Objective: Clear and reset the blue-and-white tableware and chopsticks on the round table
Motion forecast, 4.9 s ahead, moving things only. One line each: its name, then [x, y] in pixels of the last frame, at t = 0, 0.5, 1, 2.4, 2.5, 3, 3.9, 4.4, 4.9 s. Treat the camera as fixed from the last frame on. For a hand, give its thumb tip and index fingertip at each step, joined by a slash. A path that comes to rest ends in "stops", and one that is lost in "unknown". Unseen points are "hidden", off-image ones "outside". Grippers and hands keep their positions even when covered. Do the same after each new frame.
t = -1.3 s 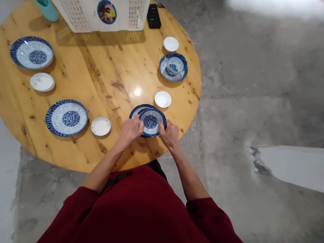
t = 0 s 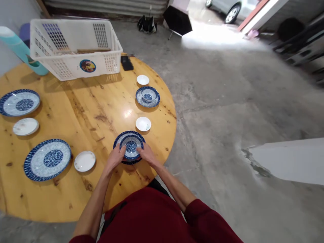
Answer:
blue-and-white patterned bowl: [131, 146] [149, 166] [203, 169] [174, 94] [170, 91] [155, 89] [149, 93] [152, 92] [166, 87]
left hand: [125, 145]/[126, 147] [141, 162]/[142, 161] [197, 167]/[194, 164] [167, 97]/[164, 100] [162, 94]/[160, 97] [151, 92]/[149, 97] [148, 94]/[140, 97] [150, 94]/[145, 97] [165, 87]/[158, 91]
right hand: [138, 147]/[136, 148] [155, 168]/[152, 167] [212, 172]/[209, 174] [179, 91]/[181, 95] [174, 87]/[176, 91] [160, 85]/[160, 88] [154, 88]/[150, 88] [158, 89]/[154, 91] [170, 84]/[166, 86]

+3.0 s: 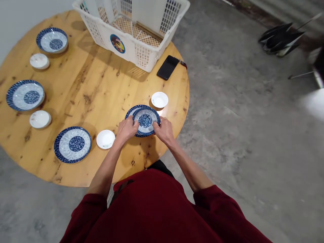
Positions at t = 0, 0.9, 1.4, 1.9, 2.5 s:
blue-and-white patterned bowl: [146, 121] [142, 118] [144, 120] [160, 130] [169, 142]
left hand: [135, 121]/[134, 122] [135, 118]/[129, 113] [137, 120]/[135, 118] [153, 131]/[149, 125] [161, 141]/[158, 134]
right hand: [154, 123]/[154, 125] [149, 118]/[152, 113] [152, 124]/[149, 121] [169, 132]/[164, 129] [178, 146]/[175, 144]

